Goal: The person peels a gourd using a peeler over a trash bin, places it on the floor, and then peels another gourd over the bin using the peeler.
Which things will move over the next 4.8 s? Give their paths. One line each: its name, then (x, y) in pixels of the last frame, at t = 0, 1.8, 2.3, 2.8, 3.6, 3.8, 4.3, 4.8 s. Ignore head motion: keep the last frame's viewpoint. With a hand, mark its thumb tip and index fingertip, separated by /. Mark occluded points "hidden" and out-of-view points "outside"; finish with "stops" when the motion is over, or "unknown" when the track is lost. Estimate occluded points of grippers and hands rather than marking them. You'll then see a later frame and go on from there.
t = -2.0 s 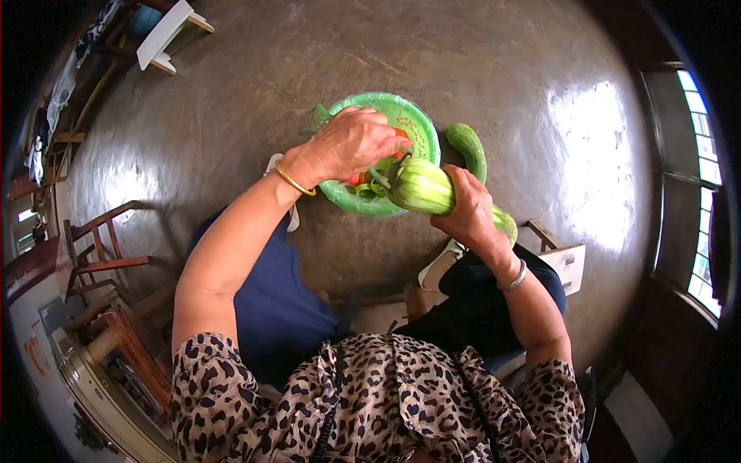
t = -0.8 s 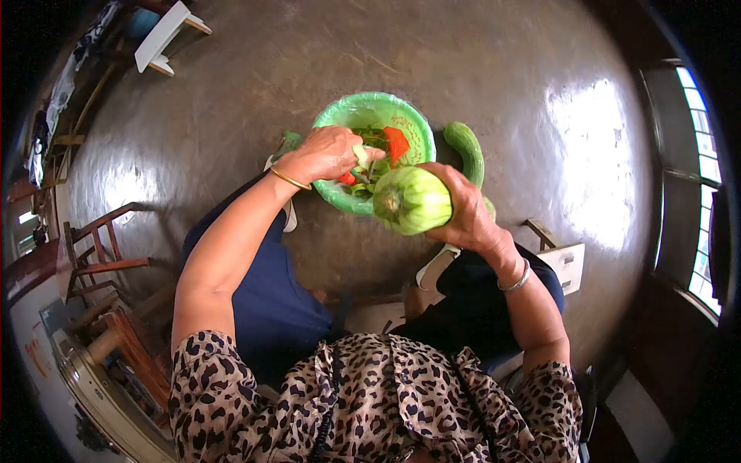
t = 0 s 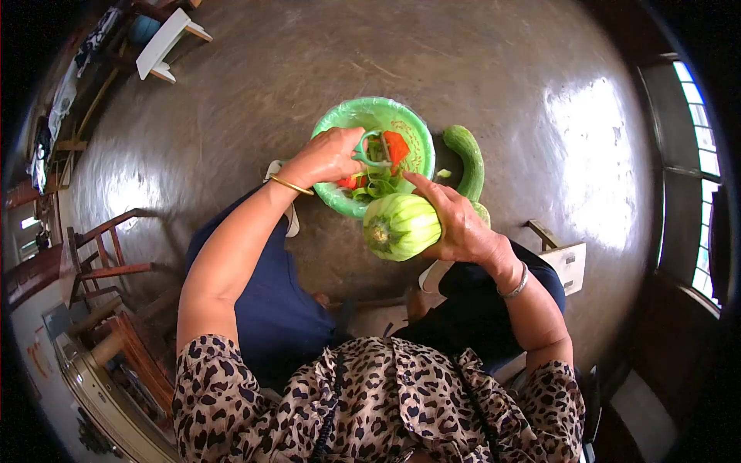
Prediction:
pale green peeled gourd: (411, 225) (358, 127) (348, 126) (350, 149) (412, 173) (423, 176) (422, 174) (408, 185)
green vegetable peeler: (353, 153) (319, 91) (309, 100) (317, 114) (348, 173) (316, 123) (309, 119) (316, 151)
left hand: (360, 168)/(356, 153) (329, 98)/(358, 114) (318, 104)/(354, 126) (333, 132)/(356, 132) (380, 180)/(382, 140) (343, 138)/(337, 111) (336, 130)/(330, 118) (357, 177)/(362, 147)
right hand: (417, 246)/(408, 174) (450, 170)/(450, 167) (441, 167)/(445, 171) (448, 143)/(446, 143) (405, 165)/(390, 146) (415, 187)/(402, 153) (409, 230)/(413, 164) (413, 227)/(417, 166)

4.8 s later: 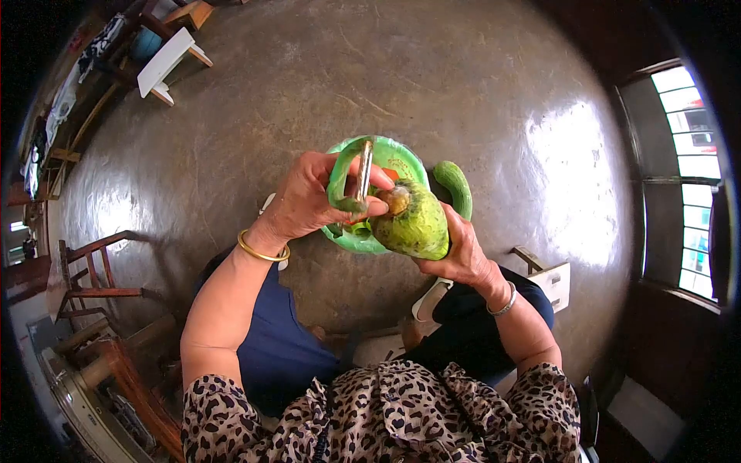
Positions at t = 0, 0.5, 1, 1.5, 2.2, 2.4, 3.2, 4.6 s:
pale green peeled gourd: (413, 221) (411, 226) (422, 235) (430, 246) (446, 257) (448, 256) (443, 261) (461, 255)
green vegetable peeler: (345, 191) (351, 195) (357, 170) (363, 179) (388, 193) (350, 174) (348, 179) (337, 179)
left hand: (382, 216)/(386, 189) (380, 215)/(383, 200) (362, 161)/(354, 152) (390, 175)/(377, 171) (417, 189)/(402, 184) (384, 174)/(369, 174) (381, 182)/(367, 183) (376, 180)/(358, 186)
right hand: (418, 258)/(422, 204) (417, 261)/(420, 205) (410, 251)/(414, 197) (425, 258)/(407, 218) (448, 251)/(423, 233) (456, 261)/(426, 239) (446, 270)/(425, 236) (472, 221)/(436, 228)

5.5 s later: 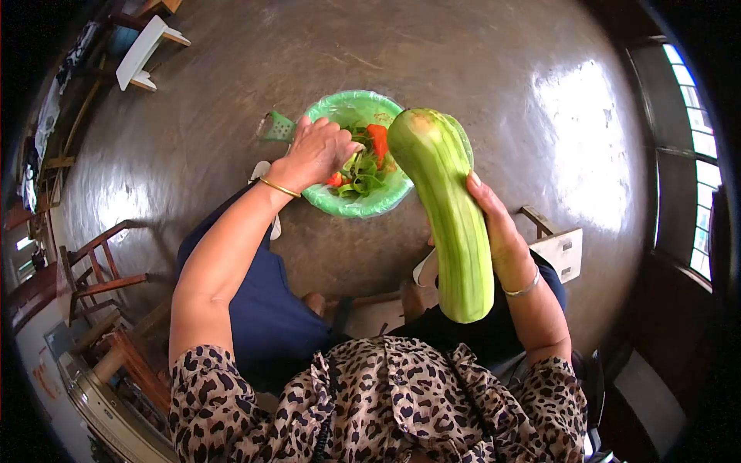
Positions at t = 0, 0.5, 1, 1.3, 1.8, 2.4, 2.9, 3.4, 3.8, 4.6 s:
pale green peeled gourd: (453, 213) (463, 211) (430, 224) (435, 226) (454, 220) (446, 225) (464, 203) (443, 219) (443, 227) (451, 225)
green vegetable peeler: (315, 138) (320, 129) (364, 151) (337, 142) (317, 137) (317, 140) (319, 129) (368, 160) (347, 152) (366, 155)
left hand: (353, 143)/(341, 146) (355, 107)/(339, 112) (410, 153)/(391, 150) (373, 140)/(362, 141) (361, 130)/(349, 133) (353, 141)/(342, 143) (360, 119)/(345, 124) (408, 157)/(385, 154) (379, 149)/(369, 146) (416, 161)/(391, 154)
right hand: (478, 171)/(436, 179) (472, 163)/(425, 177) (421, 197)/(402, 180) (431, 218)/(416, 187) (457, 182)/(423, 187) (458, 208)/(418, 192) (476, 161)/(434, 172) (442, 171)/(416, 187) (438, 185)/(414, 188) (449, 173)/(412, 193)

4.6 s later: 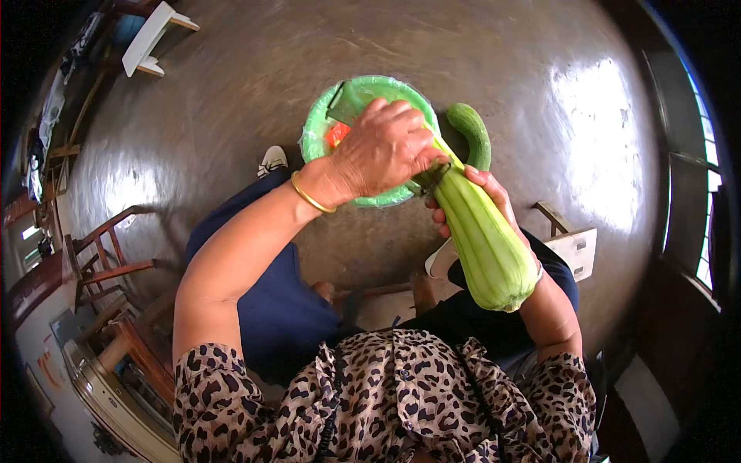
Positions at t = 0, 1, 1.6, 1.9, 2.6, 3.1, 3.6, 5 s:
pale green peeled gourd: (472, 220) (481, 200) (474, 195) (460, 205) (456, 217) (461, 213) (457, 219) (463, 225)
green vegetable peeler: (388, 144) (337, 137) (347, 108) (381, 130) (373, 136) (360, 123) (324, 114) (332, 117)
left hand: (442, 152)/(414, 143) (369, 142)/(364, 138) (400, 100)/(383, 102) (435, 145)/(414, 135) (415, 134)/(410, 132) (382, 118)/(400, 107) (360, 119)/(370, 109) (367, 121)/(367, 116)
right hand: (473, 166)/(433, 184) (501, 169)/(443, 164) (491, 165)/(441, 159) (464, 175)/(427, 164) (455, 195)/(432, 171) (465, 209)/(444, 162) (468, 222)/(447, 162) (487, 218)/(446, 174)

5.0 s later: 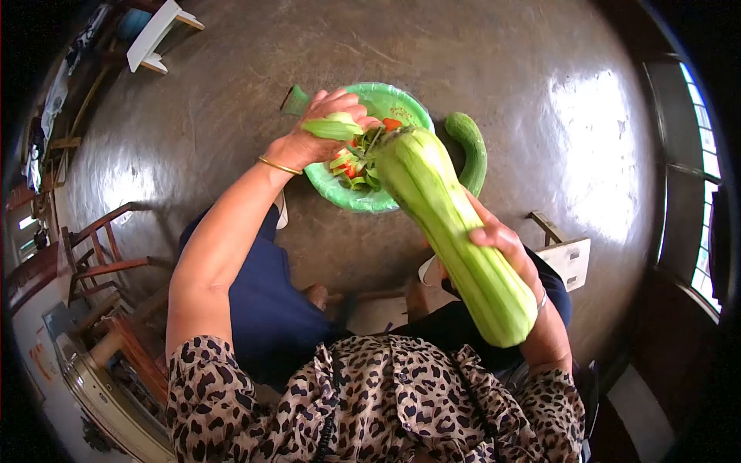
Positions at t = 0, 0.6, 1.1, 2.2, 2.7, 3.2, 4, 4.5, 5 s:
pale green peeled gourd: (455, 231) (481, 203) (454, 220) (462, 209) (437, 231) (433, 240) (444, 239) (449, 235) (442, 242)
green vegetable peeler: (331, 123) (330, 134) (369, 131) (349, 115) (366, 140) (359, 147) (372, 153) (372, 143) (347, 135)
left hand: (365, 128)/(365, 123) (368, 139)/(359, 138) (407, 143)/(399, 140) (384, 98)/(379, 99) (412, 163)/(391, 152) (390, 153)/(384, 151) (405, 172)/(406, 157) (380, 155)/(400, 128) (355, 142)/(372, 124)
right hand: (479, 225)/(440, 182) (515, 188)/(465, 155) (456, 189)/(430, 175) (487, 180)/(448, 171) (429, 238)/(414, 184) (426, 246)/(407, 197) (447, 225)/(411, 210) (459, 211)/(420, 222) (458, 242)/(415, 231)

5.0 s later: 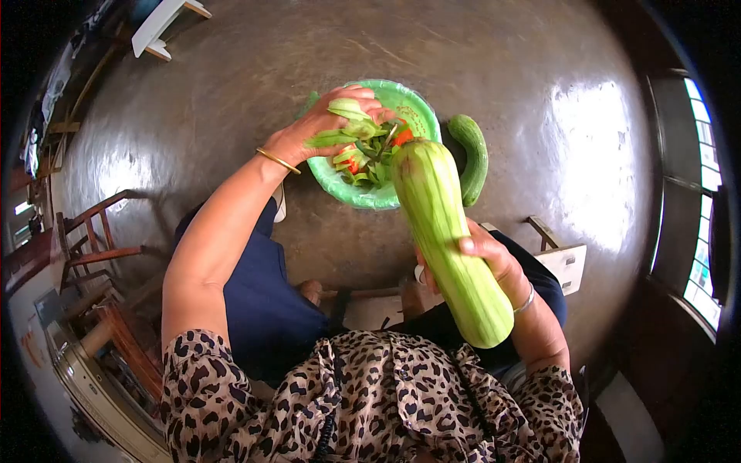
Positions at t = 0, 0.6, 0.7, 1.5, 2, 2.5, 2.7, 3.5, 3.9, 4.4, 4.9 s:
pale green peeled gourd: (448, 241) (464, 224) (468, 219) (466, 235) (464, 227) (524, 188) (530, 156) (505, 176) (512, 174) stops
curved dark green gourd: (476, 154) (476, 154) (476, 154) (476, 154) (476, 154) (476, 154) (476, 154) (476, 154) (476, 154) (513, 130) hidden
green vegetable peeler: (357, 130) (352, 129) (339, 127) (398, 155) (350, 115) (317, 125) (320, 130) (346, 129) (345, 125) (341, 124) (392, 103)
left hand: (365, 138)/(382, 121) (383, 144)/(394, 126) (381, 140)/(387, 130) (438, 159)/(417, 153) (394, 122)/(391, 117) (370, 134)/(354, 133) (382, 142)/(360, 142) (383, 163)/(371, 143) (377, 160)/(378, 128) (368, 142)/(373, 124) (422, 125)/(407, 100)
right hand: (466, 242)/(421, 229) (494, 212)/(430, 220) (501, 209)/(434, 214) (472, 180)/(415, 198) (486, 187)/(416, 199) (547, 149)/(509, 152) (535, 132)/(525, 133) (495, 169)/(503, 169) (501, 161)/(519, 156) (463, 164)/(481, 159) (500, 165)/(533, 139)

